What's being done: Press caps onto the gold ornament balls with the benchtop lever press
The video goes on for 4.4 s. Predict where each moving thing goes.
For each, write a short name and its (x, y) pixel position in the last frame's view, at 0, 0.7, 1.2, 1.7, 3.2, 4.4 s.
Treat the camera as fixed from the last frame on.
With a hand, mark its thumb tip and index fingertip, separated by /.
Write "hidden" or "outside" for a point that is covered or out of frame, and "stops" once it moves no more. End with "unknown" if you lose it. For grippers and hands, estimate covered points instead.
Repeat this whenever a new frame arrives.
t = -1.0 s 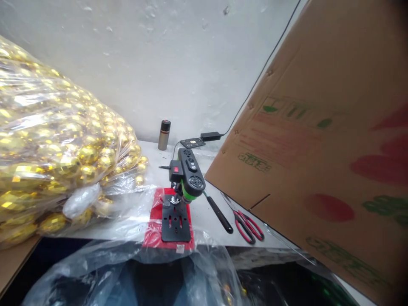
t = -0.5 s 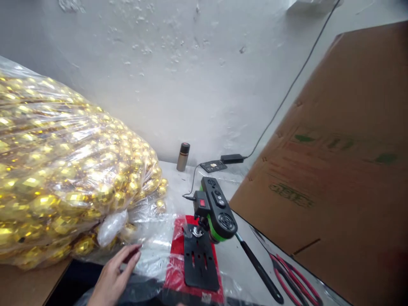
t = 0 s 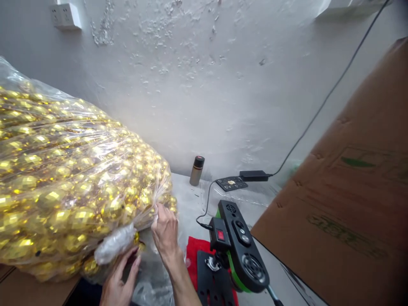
black-handled press lever: (275, 297) (275, 297) (275, 297) (275, 297) (275, 297) outside
faceted gold ornament ball: hidden (177, 248) (188, 256) outside (220, 299) (220, 299)
left hand: (139, 260)/(139, 251) (164, 249)/(172, 246) (185, 254)/(187, 238) outside outside/(213, 281) outside/(217, 287)
right hand: (161, 212)/(152, 210) (179, 249)/(171, 229) unknown

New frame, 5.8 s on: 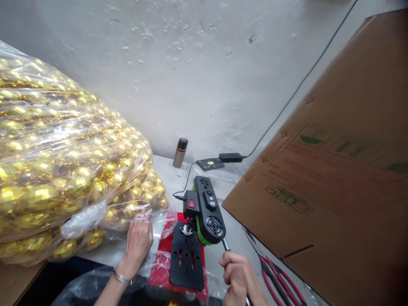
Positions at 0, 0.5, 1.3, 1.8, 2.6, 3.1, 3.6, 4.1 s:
black-handled press lever: (230, 276) (236, 278) (246, 279) (245, 278) (234, 275) (229, 273) (228, 273) (228, 279)
faceted gold ornament ball: hidden hidden (175, 248) (185, 252) (188, 256) stops

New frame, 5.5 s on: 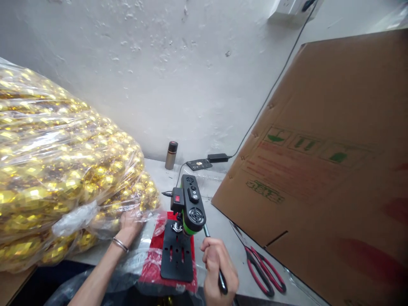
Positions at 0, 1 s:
left hand: (147, 210)/(144, 202) (175, 250)/(171, 235)

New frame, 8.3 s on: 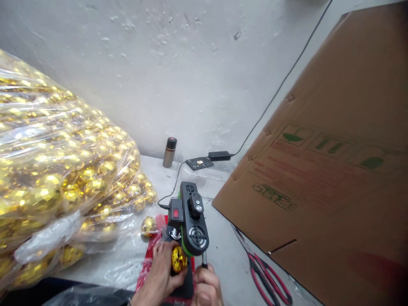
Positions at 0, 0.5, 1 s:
black-handled press lever: (205, 277) (213, 280) (222, 283)
faceted gold ornament ball: (179, 259) (168, 282) hidden
left hand: (178, 267)/(179, 246) (149, 255)/(152, 244) (155, 236)/(154, 224)

